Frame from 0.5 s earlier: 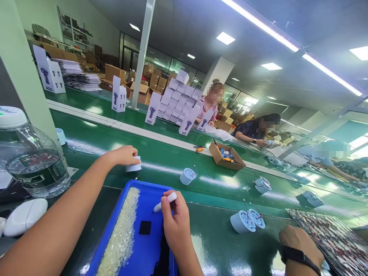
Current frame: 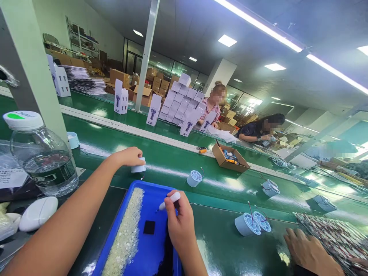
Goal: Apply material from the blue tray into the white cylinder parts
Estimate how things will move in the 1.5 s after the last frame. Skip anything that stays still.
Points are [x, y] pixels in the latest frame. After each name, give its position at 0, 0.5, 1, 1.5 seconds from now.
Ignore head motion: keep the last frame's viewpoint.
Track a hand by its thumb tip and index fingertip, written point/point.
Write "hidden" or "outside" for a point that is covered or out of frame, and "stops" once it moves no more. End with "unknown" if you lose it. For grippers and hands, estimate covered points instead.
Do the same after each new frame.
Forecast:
white applicator pen: [168, 201] [164, 199] [171, 199] [183, 192]
bluish-white cylinder part: [139, 165] [145, 160] [159, 158] [168, 166]
left hand: [143, 163]/[137, 161] [149, 158]/[142, 158] [165, 148]/[160, 153] [178, 157]/[166, 159]
right hand: [168, 198]/[165, 201] [161, 200]/[158, 204] [171, 198]/[168, 197] [182, 192]/[181, 186]

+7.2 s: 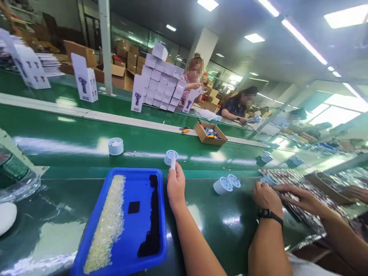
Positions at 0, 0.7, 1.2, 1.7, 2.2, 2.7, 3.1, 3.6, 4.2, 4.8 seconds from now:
white applicator pen: [174, 162] [172, 160] [152, 177] [136, 184] [150, 177] [144, 180] [130, 199] [163, 172] [135, 199] [132, 200]
bluish-white cylinder part: [116, 146] [116, 146] [126, 149] [119, 151] [111, 138] [107, 136] [119, 143] [141, 150] [125, 144] [125, 144]
right hand: [171, 169]/[169, 161] [173, 168]/[171, 160] [152, 178]/[153, 177] [136, 182]/[136, 182] [148, 175]/[148, 178] [141, 177]/[143, 182] [126, 201]/[126, 202] [163, 173]/[164, 168] [131, 197]/[133, 199] [129, 199]/[130, 201]

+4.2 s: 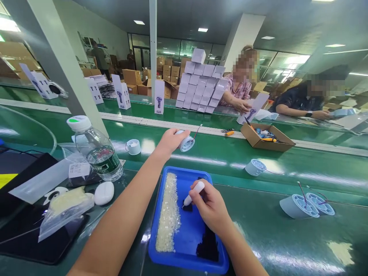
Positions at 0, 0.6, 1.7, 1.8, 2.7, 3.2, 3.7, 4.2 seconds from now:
white applicator pen: [194, 193] [191, 193] [220, 172] [220, 170] [224, 166] [221, 166] [200, 181] [191, 178]
bluish-white cylinder part: [186, 142] [186, 142] [201, 151] [203, 150] [225, 146] [189, 151] [223, 164] [223, 164]
bluish-white cylinder part: [133, 146] [133, 146] [133, 146] [133, 146] [133, 146] [133, 146] [166, 150] [161, 147]
left hand: [192, 131]/[184, 137] [188, 132]/[184, 137] [209, 140]/[200, 146] [209, 141]/[201, 145] [241, 148]/[226, 143] [191, 156]/[192, 147] [166, 157]/[169, 148] [160, 154]/[166, 146]
right hand: [191, 190]/[191, 193] [188, 192]/[189, 194] [221, 172]/[218, 167] [220, 171]/[217, 168] [227, 171]/[211, 175] [219, 169]/[211, 172] [200, 178]/[199, 177] [191, 178]/[189, 176]

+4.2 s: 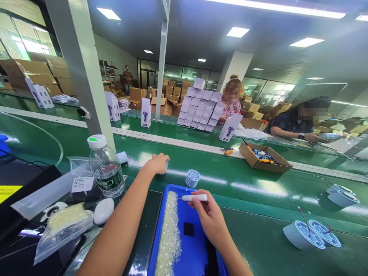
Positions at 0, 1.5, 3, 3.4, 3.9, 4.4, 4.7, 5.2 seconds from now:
white applicator pen: [194, 198] [208, 195] [202, 206] [213, 199] [224, 191] [208, 190] [211, 190] [219, 186]
bluish-white cylinder part: [166, 164] [173, 167] [181, 152] [192, 158] [218, 164] [236, 167] [256, 169] [218, 152]
left hand: [163, 171]/[169, 162] [179, 176]/[176, 165] [191, 150]/[184, 144] [188, 151]/[189, 154] [208, 160]/[202, 161] [211, 154]/[200, 166] [214, 156]/[202, 167] [201, 157]/[187, 150]
right hand: [195, 198]/[192, 196] [205, 192]/[205, 196] [199, 203]/[198, 208] [213, 199]/[211, 196] [224, 192]/[222, 187] [207, 195]/[200, 200] [212, 195]/[200, 194] [219, 188]/[207, 193]

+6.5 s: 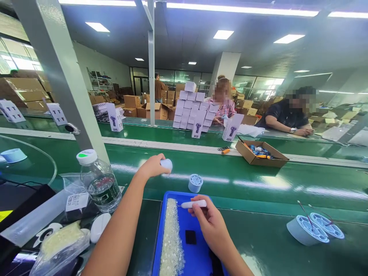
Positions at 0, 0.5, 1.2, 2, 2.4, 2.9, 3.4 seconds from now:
white applicator pen: [193, 204] [194, 203] [212, 202] [209, 203] [204, 207] [203, 216] [221, 194]
bluish-white cylinder part: [166, 166] [169, 164] [173, 160] [173, 160] [177, 160] [177, 158] [192, 170]
left hand: [170, 171]/[166, 163] [176, 166]/[168, 154] [179, 161]/[171, 152] [180, 161]/[173, 150] [180, 157]/[172, 154] [172, 148]/[174, 150] [199, 159]/[196, 165]
right hand: [194, 204]/[191, 202] [195, 203]/[193, 201] [210, 196]/[209, 203] [208, 198]/[207, 203] [201, 204]/[202, 211] [198, 212]/[198, 217] [223, 198]/[219, 191]

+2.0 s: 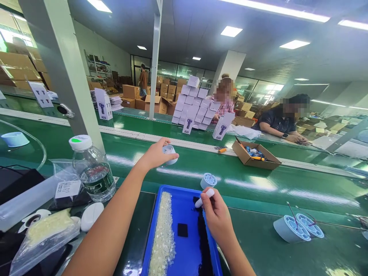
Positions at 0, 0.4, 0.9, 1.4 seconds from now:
white applicator pen: [204, 198] [199, 202] [197, 211] [216, 190]
bluish-white cylinder part: [169, 154] [174, 154] [174, 151] [199, 163]
left hand: [178, 155]/[171, 144] [178, 151]/[170, 147] [171, 142]/[172, 144] [198, 155]/[194, 160]
right hand: [203, 193]/[202, 198] [196, 199]/[197, 205] [193, 206]/[192, 211] [219, 194]/[215, 187]

